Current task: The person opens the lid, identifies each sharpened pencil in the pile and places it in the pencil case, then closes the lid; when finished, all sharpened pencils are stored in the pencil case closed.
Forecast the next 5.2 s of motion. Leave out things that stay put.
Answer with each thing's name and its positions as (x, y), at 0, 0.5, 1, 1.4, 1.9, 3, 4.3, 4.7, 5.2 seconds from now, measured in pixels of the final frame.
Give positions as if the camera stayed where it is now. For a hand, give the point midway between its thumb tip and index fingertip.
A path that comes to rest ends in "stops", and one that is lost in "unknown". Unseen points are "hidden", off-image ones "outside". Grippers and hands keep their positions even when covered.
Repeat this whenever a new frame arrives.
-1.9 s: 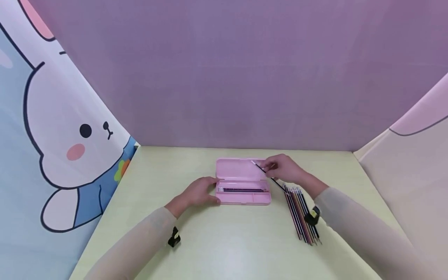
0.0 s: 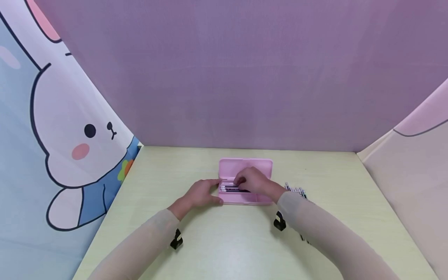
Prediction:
black pencil: (313, 217) (313, 217) (313, 217) (313, 217) (318, 223) (316, 203) (249, 180) (246, 183) (241, 189)
right hand: (235, 186) (253, 182) (290, 184) (303, 195) (308, 200) (302, 186) (233, 172) (233, 179) (231, 188)

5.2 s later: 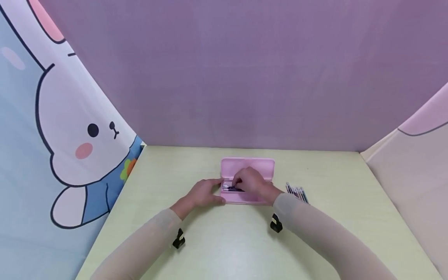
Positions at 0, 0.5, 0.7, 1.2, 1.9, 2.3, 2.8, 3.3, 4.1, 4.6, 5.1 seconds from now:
teal pencil: (313, 215) (313, 215) (313, 215) (313, 215) (313, 215) (313, 215) (313, 214) (315, 211) (300, 186) (262, 175) (246, 179)
right hand: (232, 186) (235, 188) (235, 187) (251, 176) (300, 186) (306, 196) (307, 200) (307, 200) (290, 176) (253, 173) (237, 178)

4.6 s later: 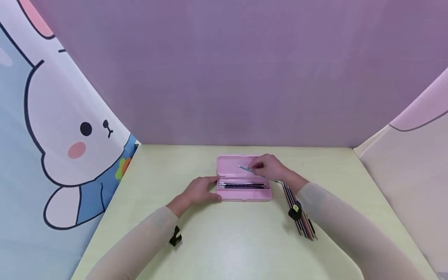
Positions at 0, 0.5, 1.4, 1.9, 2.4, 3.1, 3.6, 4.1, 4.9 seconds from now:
teal pencil: (258, 173) (243, 177) (239, 183) (244, 181) stops
black pencil: (307, 214) (307, 214) (307, 214) (307, 214) (307, 214) (309, 213) (310, 211) (311, 200) (266, 173)
right hand: (250, 171) (234, 177) (234, 183) (250, 179) (285, 184) (299, 192) (300, 194) (297, 183) (250, 165)

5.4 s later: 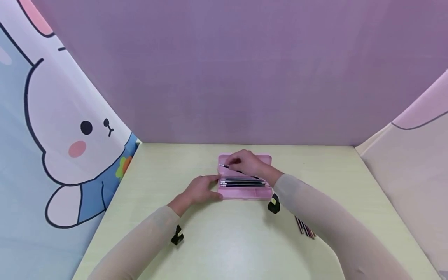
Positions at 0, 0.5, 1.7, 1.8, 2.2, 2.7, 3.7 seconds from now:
pink pencil case with hinged lid: (245, 177) (245, 177) (245, 177) (245, 177) (245, 177) (245, 179) (245, 188)
black pencil: (243, 173) (243, 180) (245, 182) (245, 182) (245, 182) (245, 182) hidden
left hand: (220, 186) (220, 186) (213, 164) (212, 162) (213, 164) (216, 164) (220, 185)
right hand: (226, 167) (227, 178) (258, 165) (266, 165) (275, 167) (272, 166) (268, 186)

